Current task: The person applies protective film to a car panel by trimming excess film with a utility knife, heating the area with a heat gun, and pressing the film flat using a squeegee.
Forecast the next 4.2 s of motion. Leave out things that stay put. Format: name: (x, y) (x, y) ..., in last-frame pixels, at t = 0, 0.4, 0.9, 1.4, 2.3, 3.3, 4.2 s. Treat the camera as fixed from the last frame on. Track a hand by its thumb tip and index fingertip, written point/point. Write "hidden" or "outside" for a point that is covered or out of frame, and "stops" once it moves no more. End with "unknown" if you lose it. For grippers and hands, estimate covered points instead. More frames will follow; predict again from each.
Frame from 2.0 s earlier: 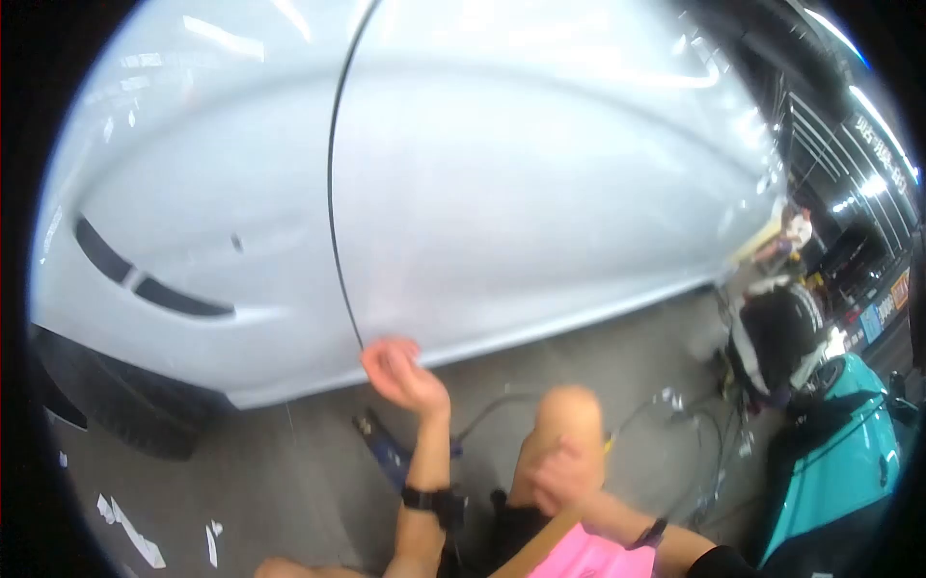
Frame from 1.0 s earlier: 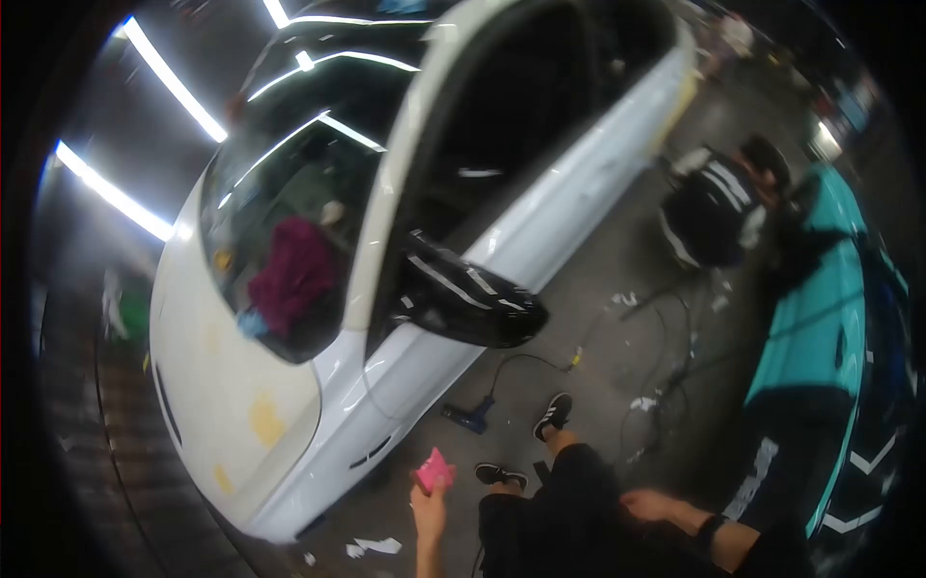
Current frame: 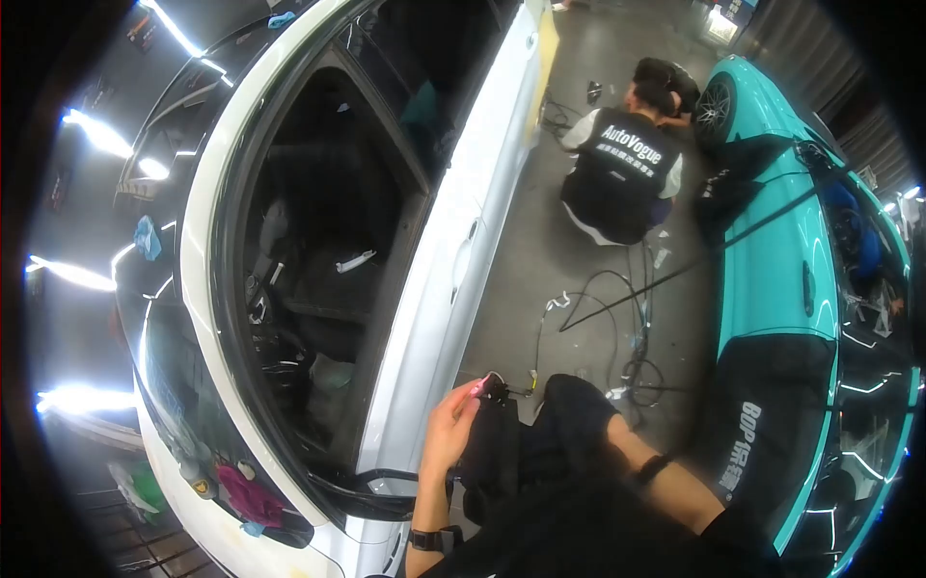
pink squeegee: (475, 390) (482, 424) (519, 525) (495, 561) outside outside outside
left hand: (476, 399)/(478, 382) (489, 428)/(478, 413) (521, 553)/(507, 543) outside outside outside outside
right hand: (584, 423)/(585, 423) (620, 394)/(623, 393) (603, 444)/(603, 437) (552, 554)/(552, 551) outside outside outside

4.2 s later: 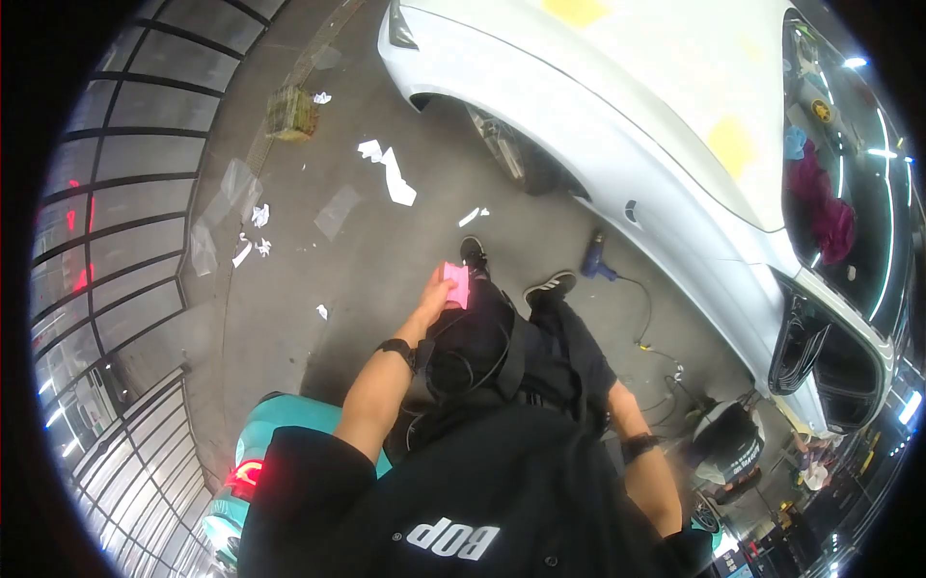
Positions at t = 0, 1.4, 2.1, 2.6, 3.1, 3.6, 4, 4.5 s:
pink squeegee: (456, 283) (452, 275) (456, 271) (458, 274) (453, 273) (446, 280) (474, 279) (545, 275)
left hand: (455, 278)/(452, 260) (451, 269)/(445, 252) (455, 268)/(447, 246) (455, 269)/(445, 245) (451, 271)/(445, 249) (445, 277)/(436, 254) (475, 268)/(474, 256) (547, 261)/(545, 255)
right hand: (589, 364)/(586, 358) (582, 332)/(578, 327) (588, 346)/(581, 336) (591, 347)/(584, 344) (592, 348)/(584, 346) (592, 366)/(590, 357) (610, 393)/(612, 383) (627, 423)/(626, 416)

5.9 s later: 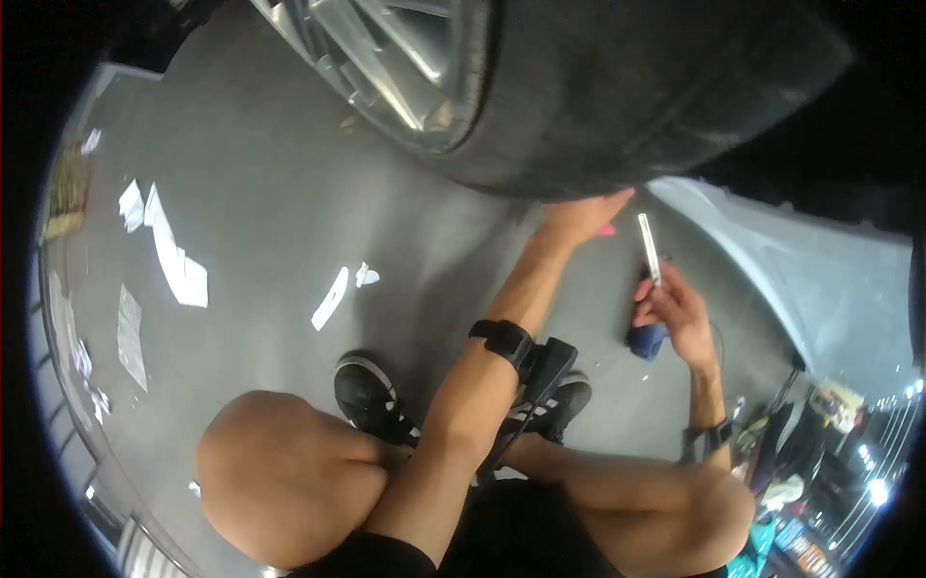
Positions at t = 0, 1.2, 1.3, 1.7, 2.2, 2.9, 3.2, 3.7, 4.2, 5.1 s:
pink squeegee: (606, 230) (619, 226) (616, 225) (607, 223) (604, 217) (627, 218) (635, 237) (633, 227) (637, 230) (641, 243)
silver utility knife: (650, 253) (639, 234) (635, 230) (629, 226) (614, 214) (636, 258) (666, 257) (666, 236) (674, 232) (670, 280)
left hand: (628, 190)/(618, 169) (648, 183)/(646, 174) (645, 183)/(645, 170) (637, 184)/(628, 170) (625, 170)/(618, 161) (634, 159)/(632, 156) (663, 184)/(663, 170) (658, 179)/(656, 168) (657, 178)/(658, 167) (684, 206)/(675, 164)
right hand: (657, 284)/(647, 255) (642, 242)/(628, 221) (639, 238)/(626, 219) (629, 234)/(619, 217) (613, 224)/(600, 210) (634, 267)/(623, 262) (667, 275)/(659, 263) (679, 259)/(662, 248) (689, 251)/(680, 239) (679, 303)/(674, 305)

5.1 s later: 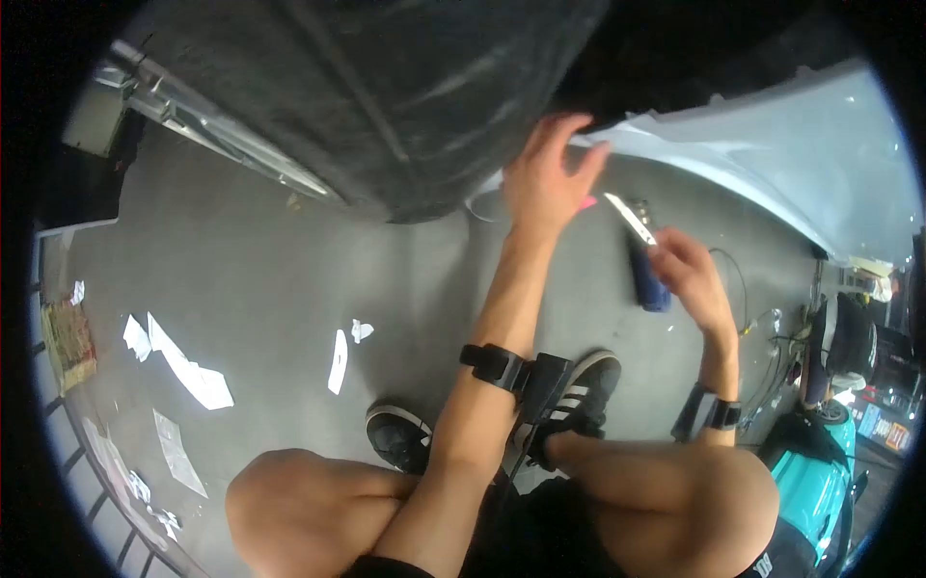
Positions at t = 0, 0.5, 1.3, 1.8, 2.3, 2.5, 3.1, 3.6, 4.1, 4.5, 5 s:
pink squeegee: (586, 202) (640, 183) (607, 201) (819, 260) (861, 217) (852, 209) stops
silver utility knife: (637, 225) (664, 220) (707, 213) (754, 245) (738, 214) (737, 205) (739, 201) stops
left hand: (614, 147)/(587, 109) (654, 135)/(620, 96) (635, 130)/(614, 99) (866, 184)/(861, 166) unknown
right hand: (654, 245)/(651, 248) (888, 451)/(886, 434) (703, 227)/(688, 214) (762, 249)/(763, 231) (751, 211)/(741, 190) (751, 204)/(736, 179) (751, 200)/(736, 180) (739, 193)/(733, 179) (745, 195)/(734, 177) (751, 194)/(738, 177) (744, 188)/(741, 178)

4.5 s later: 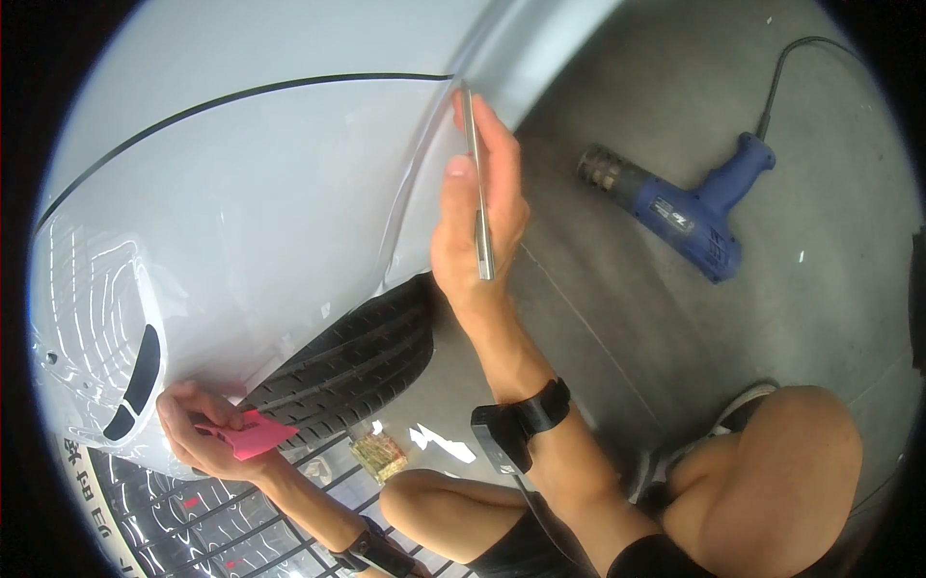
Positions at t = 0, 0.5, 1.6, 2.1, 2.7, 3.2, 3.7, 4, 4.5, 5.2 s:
pink squeegee: (258, 433) (256, 435) (256, 434) (298, 442) (378, 407) (387, 370) (388, 374) (388, 374) (385, 371) (404, 391)
silver utility knife: (477, 182) (469, 186) (459, 193) (462, 217) (476, 208) (450, 240) (427, 300) (421, 309) (408, 339) (485, 333)
left hand: (160, 400)/(197, 386) (161, 401)/(196, 387) (160, 403)/(195, 386) (221, 395)/(257, 393) (349, 341)/(337, 321) (358, 313)/(352, 310) (357, 316)/(358, 310) (357, 316)/(357, 310) (352, 316)/(353, 310) (370, 326)/(376, 326)
right hand: (453, 158)/(478, 102) (450, 160)/(474, 104) (440, 165)/(466, 112) (441, 177)/(449, 137) (444, 182)/(451, 145) (425, 217)/(435, 180) (406, 280)/(413, 246) (400, 292)/(410, 258) (389, 323)/(397, 290) (476, 317)/(470, 283)

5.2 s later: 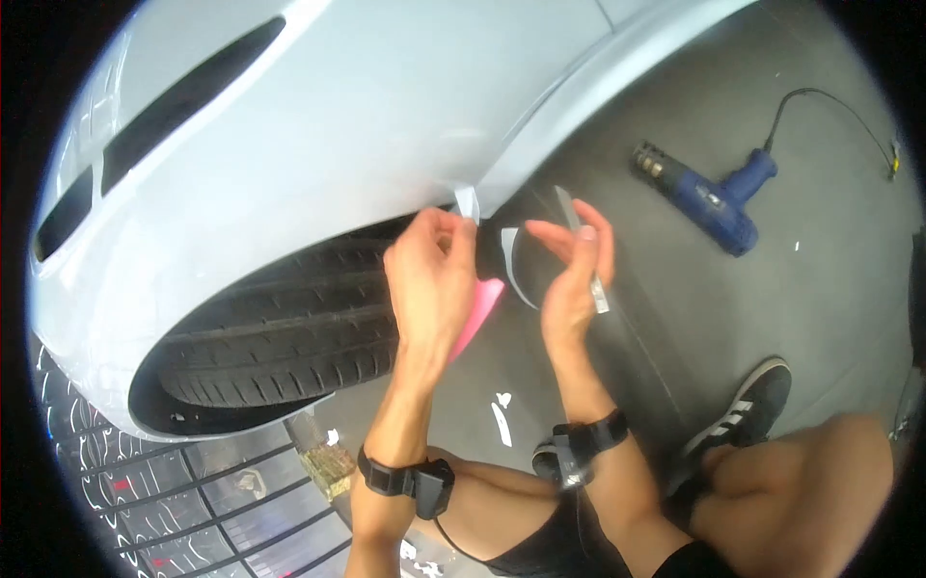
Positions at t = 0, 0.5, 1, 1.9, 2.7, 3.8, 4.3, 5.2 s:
pink squeegee: (479, 311) (636, 383) (527, 388) (592, 324) (554, 316) (481, 354) (492, 366) (510, 285)
silver utility knife: (583, 250) (670, 216) (760, 212) (625, 262) (551, 255) (479, 309) (500, 320) (594, 211)
long narrow film strip: (467, 202) (613, 175) (666, 136) hidden (646, 91) stops
left hand: (466, 219)/(460, 231) (631, 273)/(620, 273) (660, 322)/(673, 246) (595, 229)/(620, 232) (538, 252)/(554, 233) (471, 319)/(485, 302) (490, 328)/(512, 316) (466, 226)/(458, 219)
right hand: (587, 224)/(571, 203) (641, 156)/(612, 156) (717, 171)/(706, 159) (633, 252)/(622, 216) (599, 67)/(593, 105) (487, 181)/(499, 229) (556, 108)/(550, 168) (598, 227)/(585, 226)

